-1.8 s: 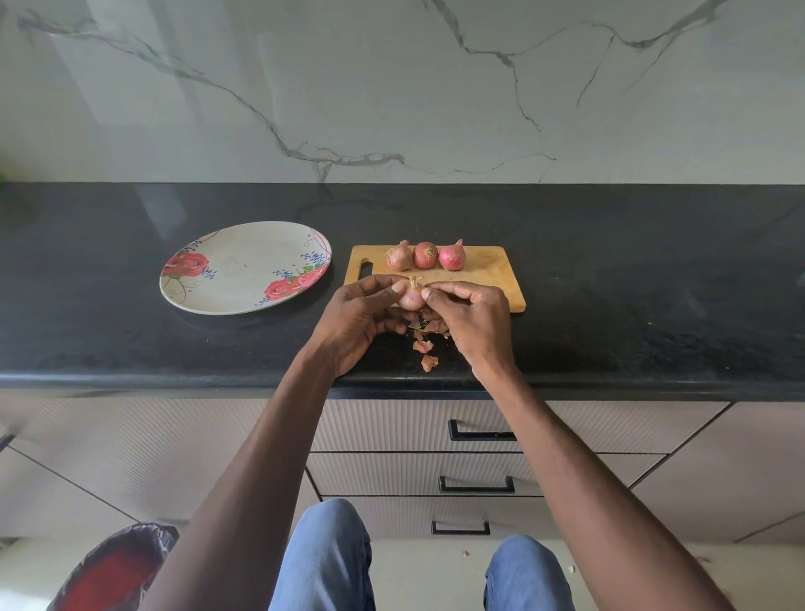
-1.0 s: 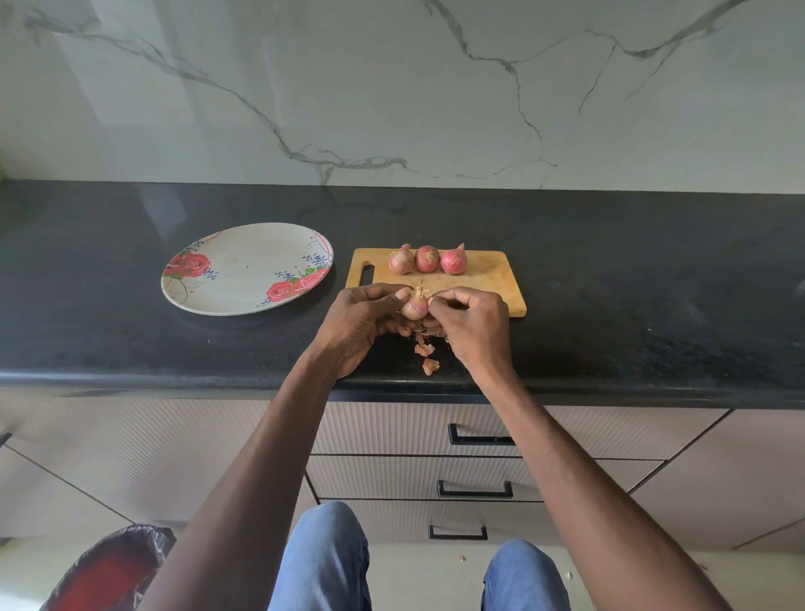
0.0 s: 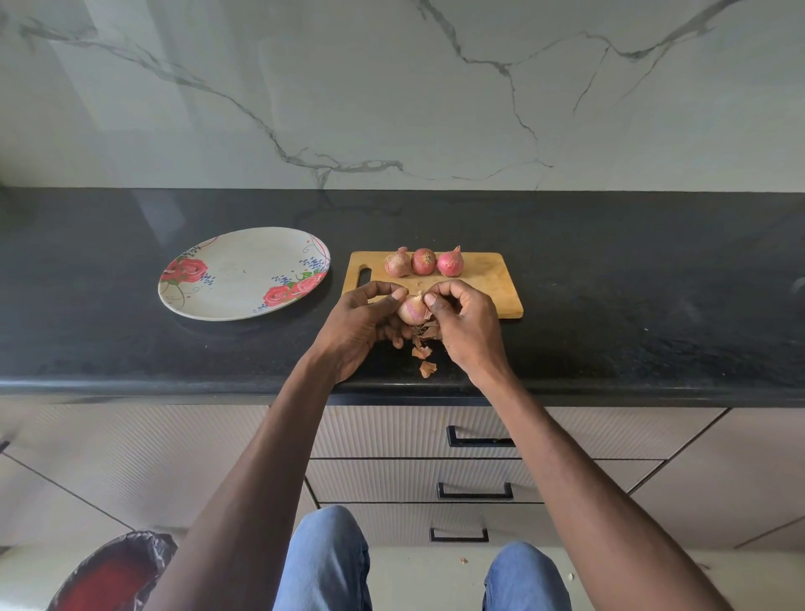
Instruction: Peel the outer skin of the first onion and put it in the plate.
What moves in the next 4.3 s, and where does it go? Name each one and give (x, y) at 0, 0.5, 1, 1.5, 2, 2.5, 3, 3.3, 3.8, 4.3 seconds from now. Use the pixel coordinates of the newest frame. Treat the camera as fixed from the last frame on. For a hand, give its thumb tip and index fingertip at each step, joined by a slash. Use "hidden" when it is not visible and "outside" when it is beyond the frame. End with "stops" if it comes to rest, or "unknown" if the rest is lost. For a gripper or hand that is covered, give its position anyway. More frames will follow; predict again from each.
small red onion: (414, 309) (411, 308) (406, 307) (404, 305) (403, 303) (402, 303) (403, 304) (399, 302) (411, 304) (397, 298)
left hand: (407, 294)/(407, 296) (403, 297)/(414, 301) (396, 292)/(410, 297) (392, 289)/(406, 295) (390, 291)/(406, 292) (390, 290)/(407, 293) (404, 292)/(404, 288) (388, 285)/(402, 294) (410, 296)/(404, 295) (394, 291)/(403, 288)
right hand: (429, 294)/(423, 300) (428, 294)/(419, 304) (430, 291)/(419, 297) (438, 292)/(424, 301) (438, 290)/(426, 296) (413, 307)/(417, 297) (428, 294)/(420, 302) (429, 298)/(428, 290) (415, 301)/(411, 295) (405, 307)/(415, 301)

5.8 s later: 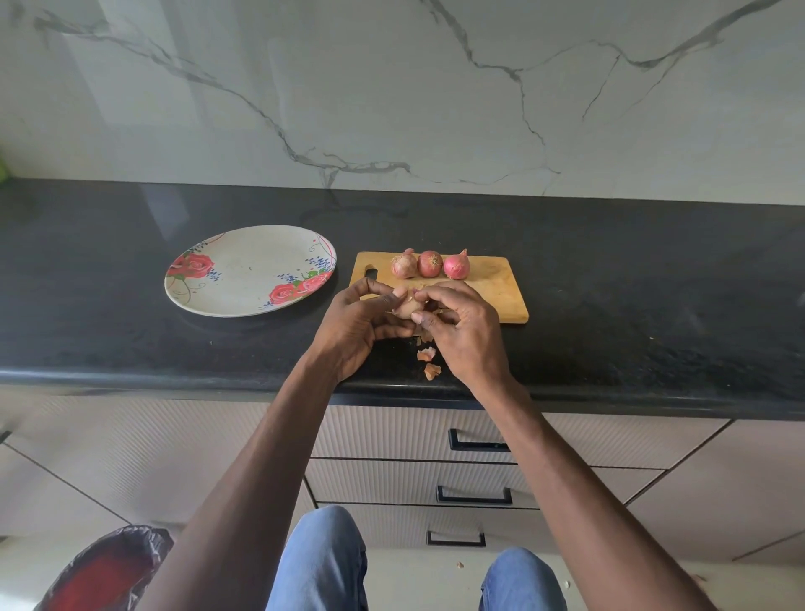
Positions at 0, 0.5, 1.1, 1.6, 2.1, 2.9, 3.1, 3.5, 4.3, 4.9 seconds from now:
left hand: (403, 293)/(394, 296) (403, 294)/(393, 297) (404, 291)/(392, 296) (416, 305)/(411, 286) (419, 309)/(416, 299) (422, 321)/(410, 297) (421, 320)/(417, 303) (418, 312)/(421, 300) (408, 300)/(403, 293) (413, 304)/(410, 299)
right hand: (417, 313)/(416, 294) (422, 313)/(419, 297) (428, 314)/(427, 310) (425, 302)/(428, 301) (435, 297)/(431, 303) (430, 304)/(430, 301) (436, 304)/(436, 305) (442, 301)/(442, 301) (424, 308)/(429, 295) (431, 307)/(438, 312)

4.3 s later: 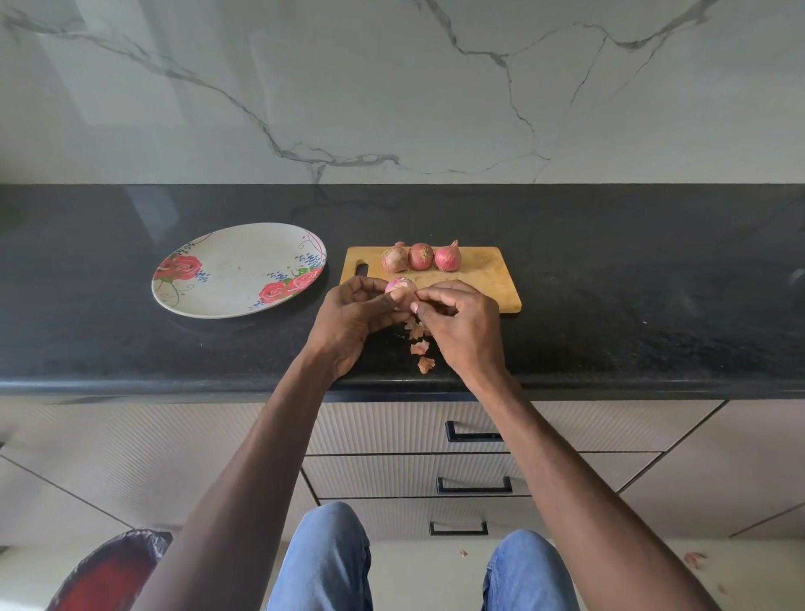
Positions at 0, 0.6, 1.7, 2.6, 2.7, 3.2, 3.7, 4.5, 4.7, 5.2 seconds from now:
left hand: (399, 294)/(394, 287) (404, 298)/(402, 292) (392, 299)/(398, 278) (395, 290)/(397, 287) (396, 290)/(396, 288) (393, 287)/(392, 292) (389, 286)/(400, 288) (395, 302)/(403, 278) (396, 299)/(401, 278) (408, 315)/(408, 280)
right hand: (415, 302)/(420, 288) (423, 300)/(430, 305) (428, 299)/(427, 290) (412, 306)/(411, 292) (414, 306)/(412, 297) (410, 308)/(406, 290) (417, 303)/(421, 305) (437, 296)/(441, 291) (427, 291)/(429, 278) (412, 295)/(418, 267)

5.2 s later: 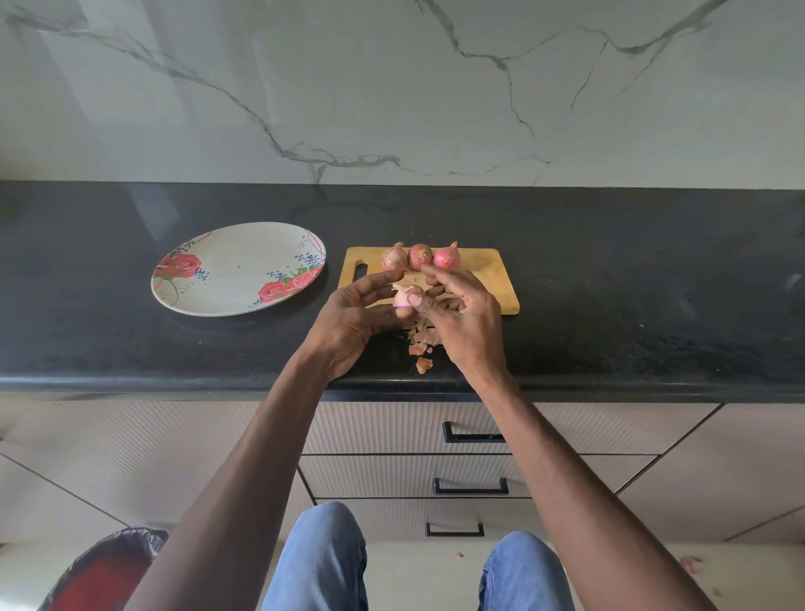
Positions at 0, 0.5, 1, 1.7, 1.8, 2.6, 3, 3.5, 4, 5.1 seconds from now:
left hand: (406, 315)/(408, 280) (399, 301)/(409, 291) (394, 297)/(399, 287) (395, 292)/(402, 291) (396, 291)/(404, 289) (398, 289)/(403, 295) (396, 290)/(401, 296) (405, 306)/(412, 282) (405, 305)/(410, 285) (403, 304)/(404, 279)
right hand: (411, 296)/(417, 268) (439, 285)/(432, 292) (430, 300)/(427, 281) (411, 305)/(410, 289) (417, 302)/(414, 291) (416, 303)/(412, 287) (420, 302)/(420, 302) (415, 294)/(418, 287) (429, 298)/(423, 298) (413, 293)/(417, 290)

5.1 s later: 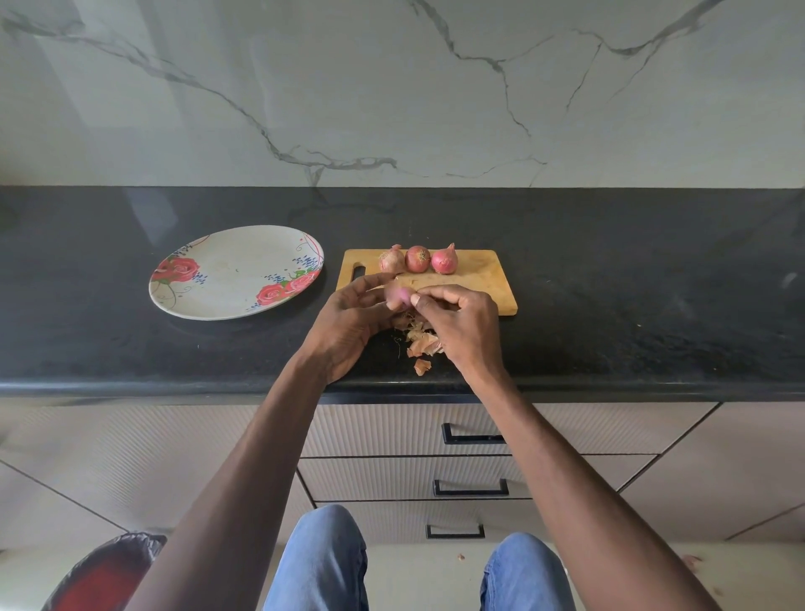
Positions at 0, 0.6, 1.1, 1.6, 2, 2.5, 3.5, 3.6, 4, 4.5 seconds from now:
left hand: (400, 306)/(401, 281) (403, 307)/(408, 292) (406, 311)/(412, 293) (405, 309)/(408, 293) (404, 308)/(405, 294) (401, 300)/(402, 288) (395, 290)/(401, 293) (395, 289)/(402, 290) (400, 295)/(404, 291) (398, 298)/(399, 287)
right hand: (410, 295)/(415, 291) (414, 297)/(415, 303) (409, 296)/(419, 310) (416, 296)/(418, 301) (411, 299)/(418, 298) (409, 293)/(415, 296) (429, 296)/(426, 304) (430, 300)/(428, 301) (417, 300)/(417, 290) (441, 310)/(429, 303)

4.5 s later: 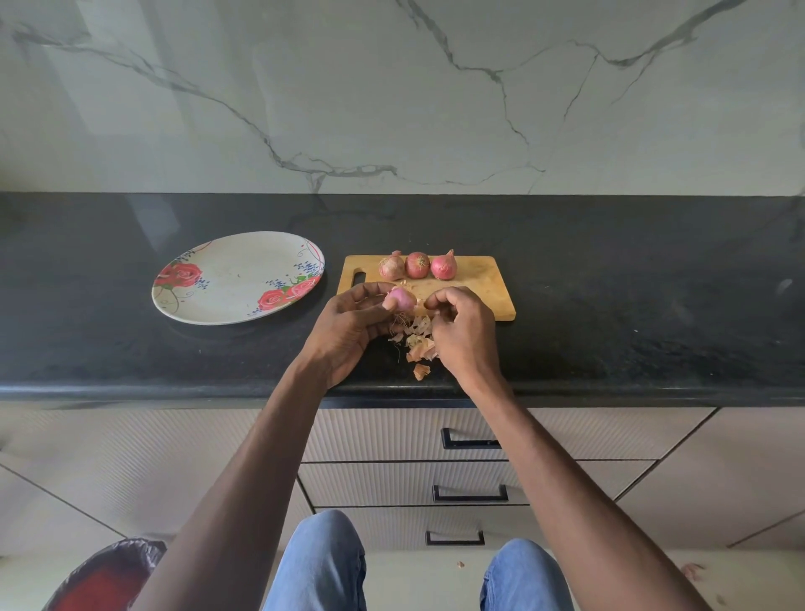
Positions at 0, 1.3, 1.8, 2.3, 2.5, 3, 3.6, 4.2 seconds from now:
right hand: (440, 315)/(428, 308) (405, 303)/(416, 311) (416, 305)/(416, 308) (418, 307)/(418, 309) (408, 304)/(414, 302) (409, 304)/(413, 313) (424, 302)/(418, 307) (421, 302)/(420, 306)

